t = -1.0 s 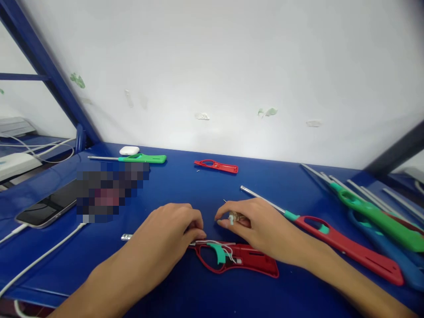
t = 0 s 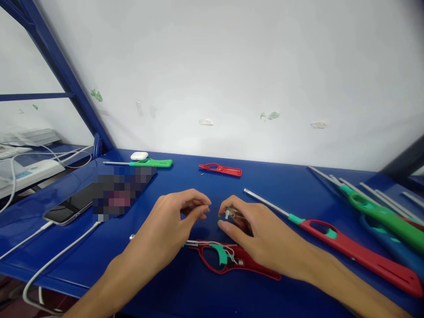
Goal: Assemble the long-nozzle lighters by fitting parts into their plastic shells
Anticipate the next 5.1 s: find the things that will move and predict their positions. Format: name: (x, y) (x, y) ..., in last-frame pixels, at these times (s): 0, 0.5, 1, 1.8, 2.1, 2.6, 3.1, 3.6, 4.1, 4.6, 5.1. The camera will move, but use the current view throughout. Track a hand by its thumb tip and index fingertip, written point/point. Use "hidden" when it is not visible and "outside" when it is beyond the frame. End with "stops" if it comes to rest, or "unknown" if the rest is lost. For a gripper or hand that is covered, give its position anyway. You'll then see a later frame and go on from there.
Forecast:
red lighter body with metal nozzle: (219, 256) (219, 256) (219, 256) (219, 256) (219, 256) (219, 256) (219, 256) (219, 256) (234, 257) stops
clear lighter fuel tank: (235, 216) (230, 218) (225, 218) (226, 223) (224, 226) (223, 235) (226, 222) (236, 208) (259, 231) (250, 238) (249, 236)
small white lever clip: hidden (213, 210) (216, 215) (215, 217) (214, 223) (212, 229) (218, 220) (228, 204) (252, 234) (241, 238) (241, 236)
left hand: (209, 205)/(213, 210) (209, 210)/(215, 212) (204, 213)/(201, 222) (202, 217)/(192, 240) (198, 221)/(193, 252) (193, 221)/(189, 258) (200, 217)/(197, 246) (204, 216)/(212, 221) (230, 238)/(237, 255) (227, 234)/(240, 243) (228, 234)/(239, 242)
right hand: (220, 221)/(222, 221) (216, 218)/(216, 225) (219, 217)/(237, 243) (216, 223)/(229, 246) (213, 230)/(221, 247) (208, 241)/(211, 241) (218, 224)/(232, 257) (236, 202)/(228, 229) (254, 211)/(264, 240) (245, 220)/(242, 235) (245, 218)/(243, 233)

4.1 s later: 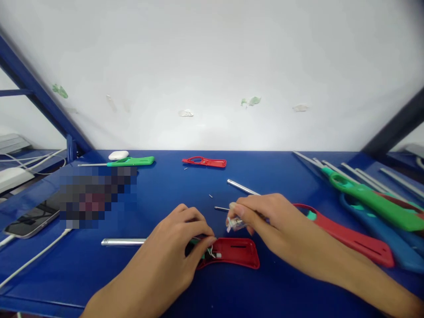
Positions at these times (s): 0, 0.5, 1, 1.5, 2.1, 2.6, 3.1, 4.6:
red lighter body with metal nozzle: (212, 253) (209, 252) (206, 252) (206, 252) (206, 252) (206, 253) (205, 253) (197, 252)
clear lighter fuel tank: (236, 223) (228, 231) (227, 229) (227, 230) (225, 230) (224, 231) (223, 234) (233, 239)
small white lever clip: (229, 227) (219, 232) (218, 230) (219, 231) (217, 233) (216, 232) (214, 233) (219, 240)
left hand: (209, 233)/(216, 249) (204, 230)/(217, 237) (206, 229)/(216, 236) (206, 228)/(215, 237) (205, 231)/(215, 240) (205, 231)/(215, 241) (205, 231)/(216, 242) (184, 237)/(198, 241)
right hand: (230, 203)/(241, 232) (223, 213)/(221, 229) (223, 211)/(221, 226) (223, 212)/(220, 227) (220, 215)/(216, 225) (219, 215)/(216, 226) (219, 217)/(215, 228) (223, 240)/(224, 245)

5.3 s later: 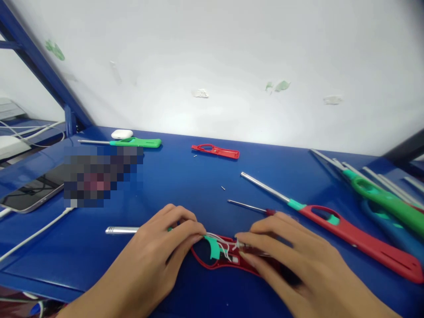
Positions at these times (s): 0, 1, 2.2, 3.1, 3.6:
red lighter body with metal nozzle: (211, 249) (211, 254) (211, 257) stops
clear lighter fuel tank: (250, 248) (250, 253) (250, 256) (248, 259) (247, 267)
small white lever clip: (236, 245) (235, 250) (234, 253) (233, 251) (234, 255)
left hand: (194, 229)/(207, 239) (184, 239)/(211, 241) (174, 242)/(211, 247) (186, 246)/(210, 250) (178, 244)/(210, 249)
right hand: (257, 258)/(232, 252) (263, 256)/(234, 244) (261, 267)/(230, 255) (268, 270)/(235, 258) (284, 286)/(243, 253)

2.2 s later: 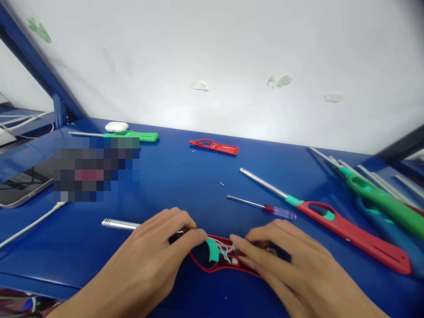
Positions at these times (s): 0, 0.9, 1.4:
clear lighter fuel tank: (248, 251) (246, 254) (246, 261)
left hand: (172, 237)/(209, 242) (184, 241)/(208, 245) (176, 240)/(208, 244)
right hand: (259, 261)/(228, 250) (267, 264)/(234, 253) (284, 280)/(242, 248)

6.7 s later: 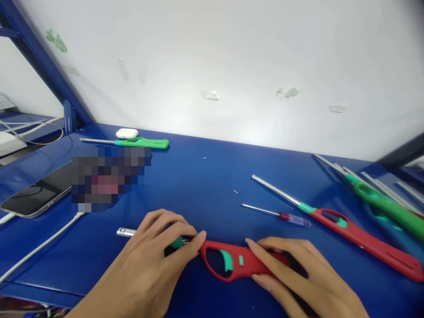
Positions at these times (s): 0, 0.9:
red lighter body with metal nozzle: (222, 261) (236, 258)
red plastic shell cover: (242, 261) (256, 257)
left hand: (180, 244)/(210, 241) (210, 250)/(235, 245)
right hand: (267, 273)/(249, 243) (264, 268)/(258, 253)

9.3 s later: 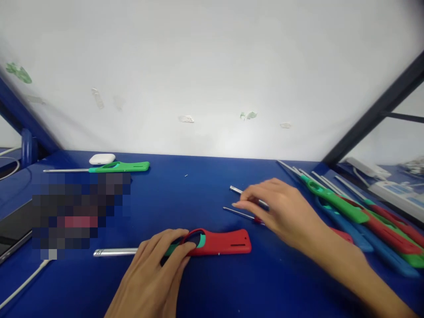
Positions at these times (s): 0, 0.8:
small metal screw: (233, 205) (243, 231)
left hand: (183, 259)/(193, 242) (174, 261)/(201, 242)
right hand: (234, 199)/(242, 207) (258, 231)/(249, 230)

